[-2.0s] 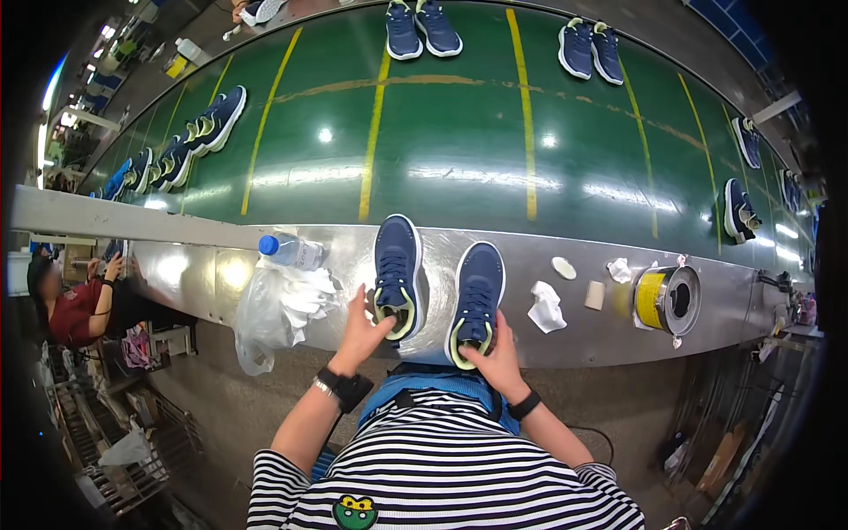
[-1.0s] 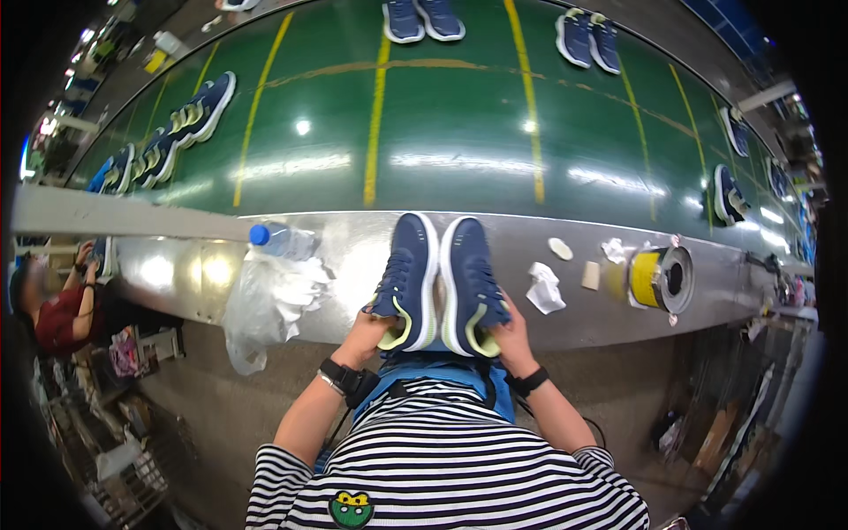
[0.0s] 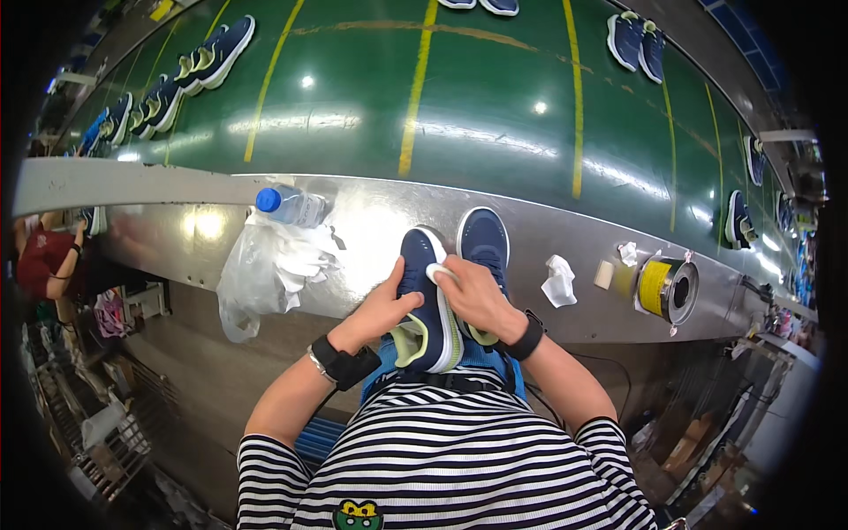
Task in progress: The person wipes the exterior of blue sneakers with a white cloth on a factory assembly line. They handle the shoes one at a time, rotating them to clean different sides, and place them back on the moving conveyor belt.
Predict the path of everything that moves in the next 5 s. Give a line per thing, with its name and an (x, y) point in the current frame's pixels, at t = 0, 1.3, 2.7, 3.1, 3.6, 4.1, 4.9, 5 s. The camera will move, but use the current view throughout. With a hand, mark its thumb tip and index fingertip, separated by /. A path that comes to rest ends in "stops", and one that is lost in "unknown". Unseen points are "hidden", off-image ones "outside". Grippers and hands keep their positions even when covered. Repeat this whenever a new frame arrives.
small white oval cleaning pad: (436, 273) (436, 271) (431, 261) (436, 278) (426, 255) (430, 266) (496, 243) (445, 256)
right hand: (442, 275)/(451, 276) (440, 265)/(448, 271) (439, 259)/(446, 263) (438, 273)/(449, 276) (428, 255)/(439, 259) (433, 271)/(443, 274) (491, 248)/(496, 253) (447, 258)/(453, 256)

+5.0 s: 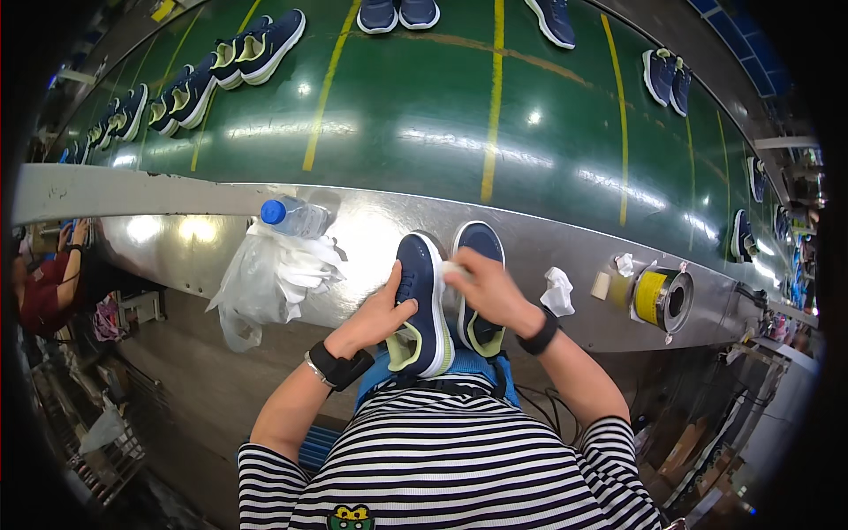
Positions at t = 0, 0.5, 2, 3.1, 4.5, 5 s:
navy sneaker with white sole: (420, 303) (420, 307) (419, 300) (374, 317) (382, 319) (393, 296)
small white oval cleaning pad: (450, 270) (530, 217) (539, 245) stops
white wiping cloth: (558, 291) (558, 291) (674, 312) (392, 295) (395, 279) (420, 344)
left hand: (415, 304)/(394, 265) (406, 314)/(398, 265) (400, 293)/(395, 253) (369, 318)/(382, 274) (379, 322)/(382, 274) (387, 301)/(387, 251)
right hand: (452, 272)/(457, 270) (524, 222)/(529, 213) (668, 309)/(669, 307) (403, 293)/(406, 289) (401, 287)/(401, 285) (417, 337)/(420, 332)

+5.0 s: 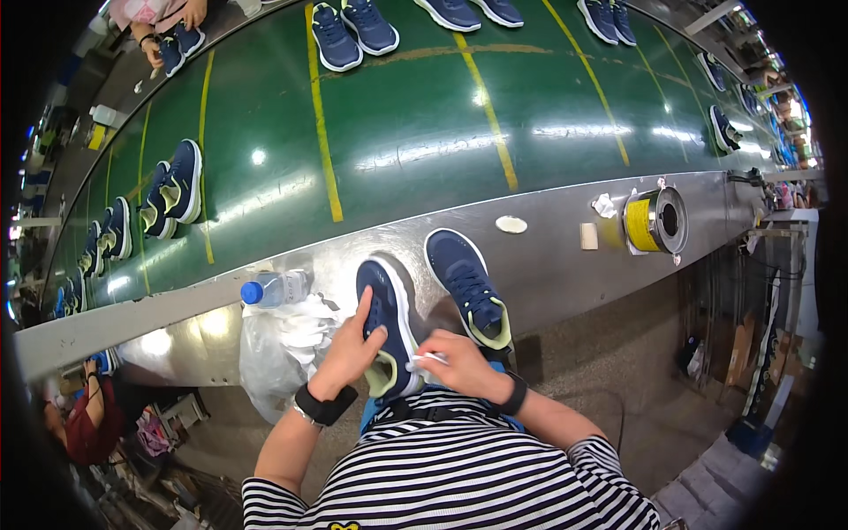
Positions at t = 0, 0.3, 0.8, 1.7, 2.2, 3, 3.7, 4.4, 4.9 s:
navy sneaker with white sole: (388, 326) (392, 301) stops
navy sneaker with white sole: (468, 288) (468, 288) (463, 290) (480, 406) stops
small white oval cleaning pad: (511, 224) (511, 224) (511, 224) (526, 343) (531, 351) (536, 352) (541, 346) (539, 342) (519, 345)
white wiping cloth: (421, 362) (504, 292) (569, 249) stops
left hand: (385, 332)/(370, 287) (449, 327)/(433, 275) (465, 275)/(438, 276) (515, 363)/(469, 367) (525, 371)/(477, 374) (529, 373)/(480, 373) (530, 367)/(481, 368) stops
right hand: (423, 355)/(425, 349) (496, 281)/(498, 277) (526, 238)/(532, 216) (526, 345)/(532, 339) (533, 354)/(540, 351) (535, 360)/(543, 353) (538, 353)/(546, 348) (537, 346)/(548, 341) (525, 350)/(537, 344)

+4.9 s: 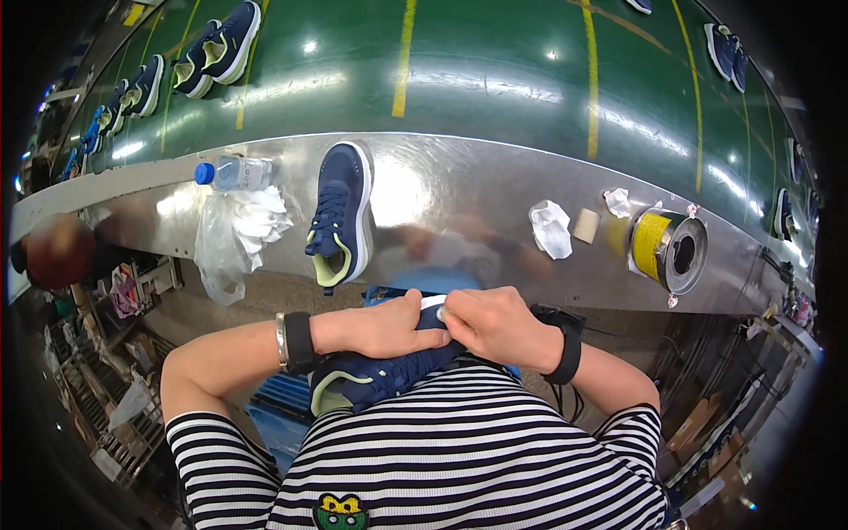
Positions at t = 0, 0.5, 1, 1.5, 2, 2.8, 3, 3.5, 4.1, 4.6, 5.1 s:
navy sneaker with white sole: (392, 362) (392, 364) (392, 362) (392, 357) (394, 350) (393, 346) (393, 351) (391, 355) (408, 292) (423, 233) (424, 234)
small white oval cleaning pad: (443, 313) (465, 322) (439, 320) (452, 324) (460, 257) (457, 295) (438, 294) (462, 307) (511, 190) (527, 195) (527, 195)
white wiping cloth: (551, 229) (551, 229) (551, 229) (551, 229) (551, 229) (551, 229) (551, 229) (551, 229) (551, 229) (545, 218) (492, 195)
left hand: (452, 338)/(407, 319) (448, 341)/(405, 319) (448, 341)/(406, 317) (442, 335)/(401, 314) (444, 335)/(402, 305) (440, 333)/(405, 296) (441, 337)/(406, 299) (439, 344)/(407, 304) (437, 265)/(404, 239) (432, 206)/(407, 207) (442, 258)/(398, 203)
right hand: (453, 319)/(469, 319) (467, 328)/(481, 326) (448, 327)/(465, 328) (457, 327)/(472, 328) (455, 271)/(459, 264) (461, 298)/(474, 298) (443, 300)/(461, 302) (459, 316)/(477, 315) (507, 189)/(508, 179) (543, 223)/(546, 212) (422, 183)/(422, 179)

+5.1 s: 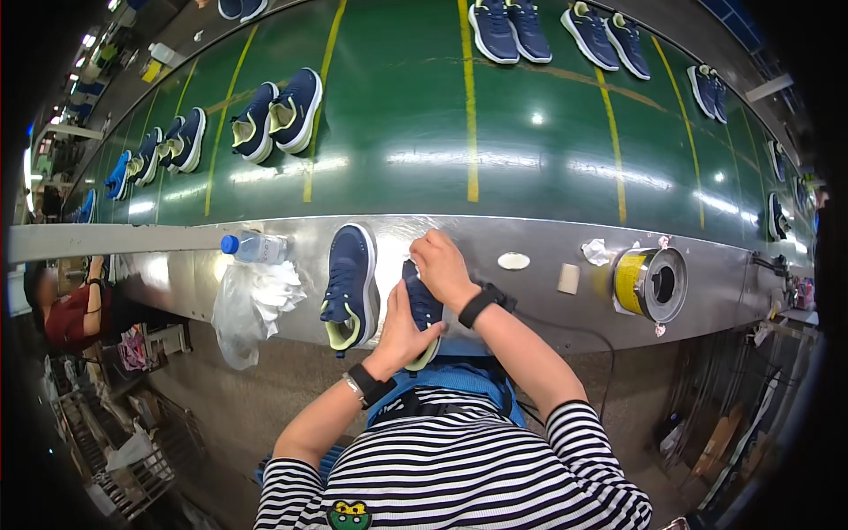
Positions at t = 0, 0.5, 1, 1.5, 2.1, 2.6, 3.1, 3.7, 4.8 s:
white wiping cloth: (479, 264) (420, 247) (665, 284) (661, 273) (429, 264) (432, 270) (438, 266) (436, 265) (421, 262)
left hand: (440, 324)/(399, 278) (440, 325)/(402, 282) (424, 323)/(395, 278) (418, 321)/(391, 277) (444, 324)/(408, 279) (448, 323)/(411, 279) unknown
right hand: (418, 259)/(418, 255) (440, 249)/(440, 246) (666, 281)/(668, 279) (667, 279)/(668, 271) (434, 253)/(436, 250) (433, 255)/(441, 252) (437, 254)/(448, 252) (435, 253)/(447, 251) (434, 255)/(432, 252)

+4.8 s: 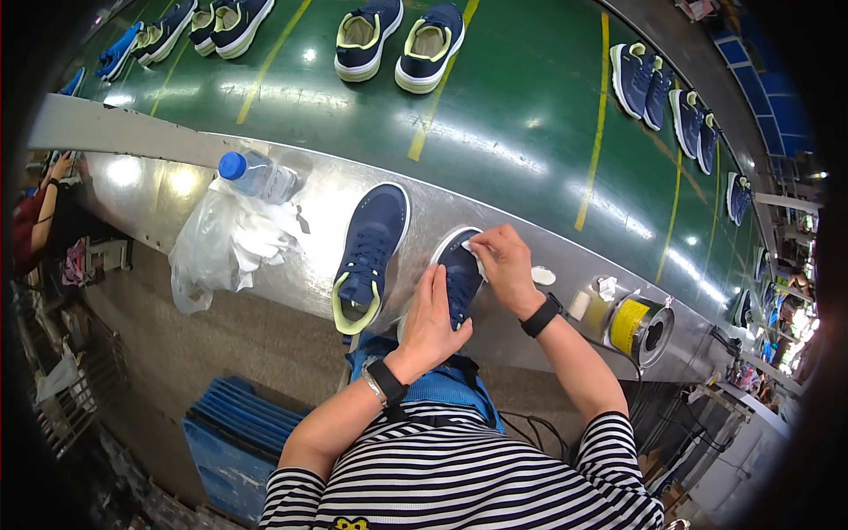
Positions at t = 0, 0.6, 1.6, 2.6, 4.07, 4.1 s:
navy sneaker with white sole: (370, 257) (370, 257) (370, 257) (370, 257) (421, 216) (423, 209)
navy sneaker with white sole: hidden (456, 285) (451, 288) (475, 280) (492, 232) (495, 229)
white wiping cloth: (476, 257) (478, 261) (492, 318) (564, 300) stops
right hand: (474, 248)/(474, 244) (479, 263)/(477, 258) (486, 296)/(484, 290) (541, 299)/(562, 281) (497, 270)/(509, 239) (495, 270)/(520, 236)

